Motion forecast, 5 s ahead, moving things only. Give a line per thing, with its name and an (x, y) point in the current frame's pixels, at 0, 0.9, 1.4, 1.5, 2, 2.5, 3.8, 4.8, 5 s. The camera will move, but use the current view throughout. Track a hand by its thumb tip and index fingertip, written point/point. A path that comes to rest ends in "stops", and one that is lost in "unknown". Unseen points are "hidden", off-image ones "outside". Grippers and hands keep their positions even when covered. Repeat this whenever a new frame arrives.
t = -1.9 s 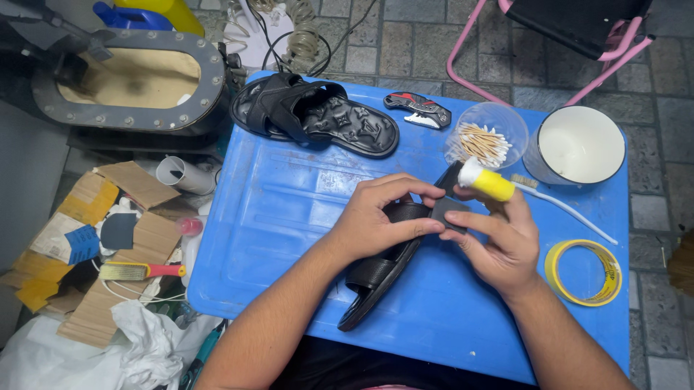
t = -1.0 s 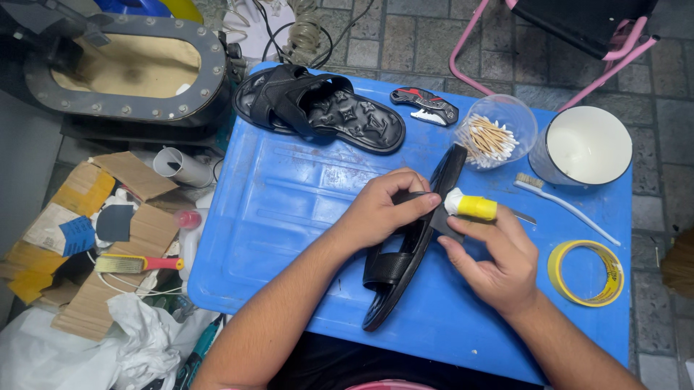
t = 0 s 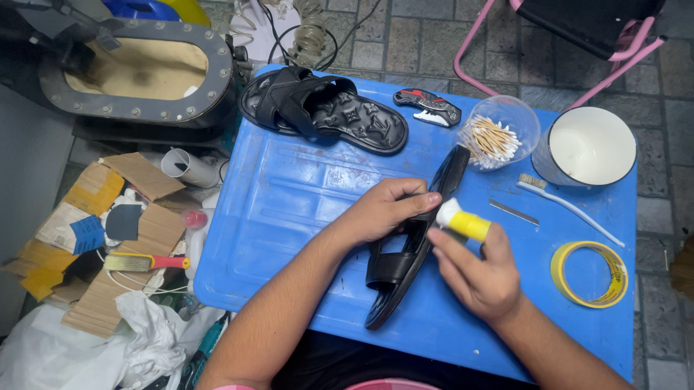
small dark gray sandpaper square: (450, 236) (451, 235) (446, 279) (451, 243) (442, 266) (462, 247) (484, 252) stops
thin metal blade strip: (514, 212) (514, 212) (514, 212) (514, 212) (514, 212) (514, 212) (522, 220) (448, 229) (450, 225)
left hand: (436, 198)/(414, 217) (436, 198)/(411, 215) (434, 196)/(413, 215) (433, 195)/(416, 216) (433, 197)/(414, 216) (433, 201)/(429, 194) (437, 201)/(442, 195) stops
right hand: (442, 256)/(436, 235) (430, 261)/(430, 241) (418, 272)/(417, 257) (437, 261)/(423, 241) (414, 268)/(415, 252) (440, 268)/(440, 247) (520, 227)/(530, 219) (458, 242)/(463, 229) (458, 243)/(462, 223)

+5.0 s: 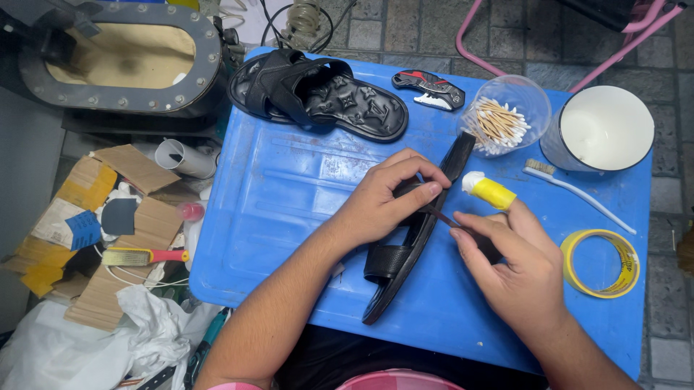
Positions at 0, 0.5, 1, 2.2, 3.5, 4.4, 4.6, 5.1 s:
thin metal blade strip: (448, 221) (441, 236) (436, 234) (417, 263) (424, 258) (427, 241) (413, 272) (425, 245)
right hand: (457, 236)/(462, 215) (448, 245)/(454, 231) (447, 250)/(449, 231) (431, 284)/(428, 264) (436, 276)/(438, 259) (436, 255)/(442, 241) (420, 278)/(428, 264) (433, 260)/(439, 246)

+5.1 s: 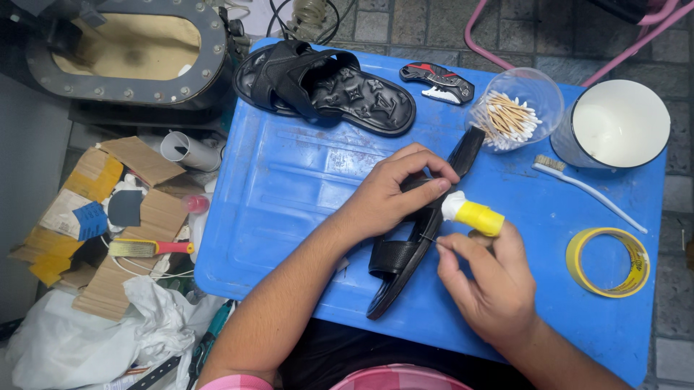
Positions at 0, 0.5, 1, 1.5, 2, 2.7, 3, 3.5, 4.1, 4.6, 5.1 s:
thin metal blade strip: (433, 241) (418, 272) (425, 255) (413, 276) (407, 283) (517, 203) (587, 199) (615, 188) (614, 195) stops
right hand: (440, 256)/(446, 242) (428, 279)/(432, 263) (432, 270)/(438, 256) (423, 283)/(428, 269) (421, 297)/(422, 278) (523, 216)/(531, 205) (581, 208)/(591, 201) (643, 196)/(647, 178) (561, 247)/(562, 238) (529, 231)/(536, 206) (497, 255)/(503, 229)

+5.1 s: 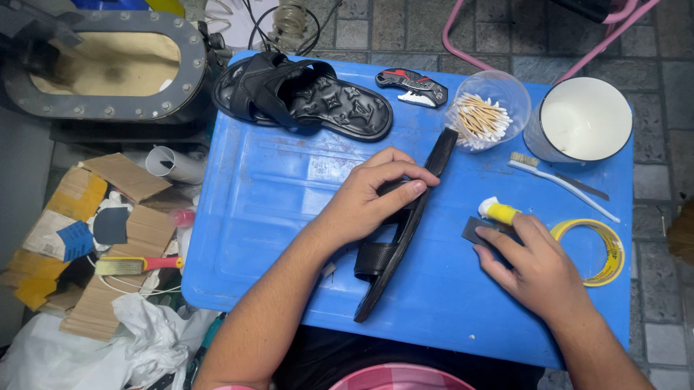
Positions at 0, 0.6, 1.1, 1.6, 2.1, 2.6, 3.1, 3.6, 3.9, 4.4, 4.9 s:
small dark gray sandpaper square: (480, 232) (427, 221) (430, 221) (416, 248) (416, 272) (415, 267) (411, 258) (422, 231) (423, 247) (436, 234) (425, 272)
left hand: (421, 189)/(432, 184) (419, 185)/(433, 169) (422, 189)/(438, 174) (422, 186)/(438, 174) (424, 187)/(440, 177) (426, 188)/(442, 176) (423, 189)/(439, 177) (423, 191)/(438, 178) (426, 194)/(441, 180) stops
right hand: (476, 253)/(480, 228) (422, 248)/(415, 224) (424, 254)/(410, 237) (425, 262)/(402, 252) (418, 277)/(397, 262) (403, 274)/(396, 266) (407, 273)/(400, 260) (419, 250)/(415, 235) (415, 262)/(410, 242) (425, 265)/(413, 248) (414, 278)/(403, 265)

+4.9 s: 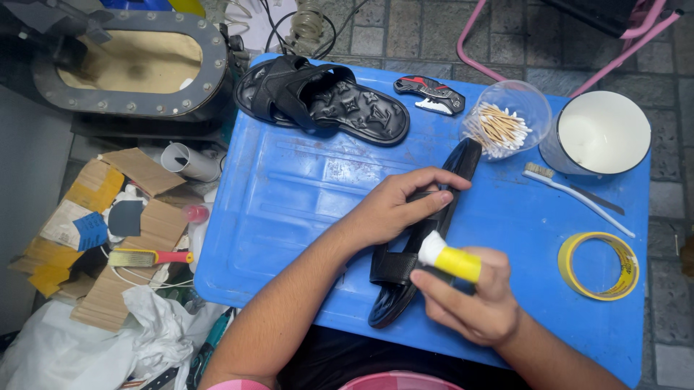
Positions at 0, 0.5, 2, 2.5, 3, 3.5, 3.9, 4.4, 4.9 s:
black slide sandal: (423, 233) (422, 233) (467, 248) (440, 260) (434, 256) stops
small dark gray sandpaper square: (442, 276) (448, 266) (522, 247) (498, 272) (477, 242) (465, 234) (488, 263) (466, 246) (472, 249)
left hand: (450, 200)/(465, 187) (449, 200)/(465, 190) (453, 251)/(433, 203) (419, 288)/(406, 226) (432, 266)/(420, 219) (430, 265)/(411, 222) stops
right hand: (430, 281)/(421, 268) (432, 273)/(426, 261) (515, 260)/(510, 242) (490, 286)/(496, 279) (458, 248)/(473, 253) (448, 239)/(459, 244) (472, 267)/(485, 272) (449, 252)/(470, 256) (453, 254)/(477, 260)

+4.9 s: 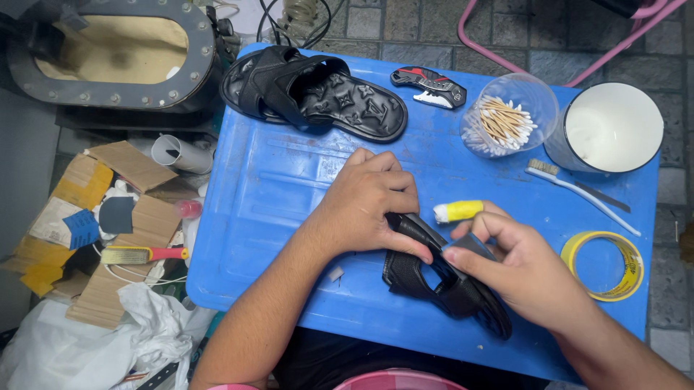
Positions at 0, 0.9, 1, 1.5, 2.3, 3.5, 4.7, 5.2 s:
small dark gray sandpaper square: (471, 248) (448, 234) (472, 244) (464, 238) (484, 252) (483, 264) (453, 236) (506, 323)
left hand: (425, 265)/(403, 217) (424, 265)/(409, 220) (423, 266)/(403, 220) (423, 268)/(406, 220) (428, 263)/(403, 215) (426, 265)/(415, 213) (427, 274)/(417, 221) (425, 271)/(414, 219)
right hand: (451, 253)/(476, 259) (438, 237)/(457, 245) (453, 248)/(482, 255) (442, 240)/(472, 247) (460, 259)/(488, 268) (463, 271)/(496, 275) (437, 243)/(463, 250) (491, 325)/(522, 331)

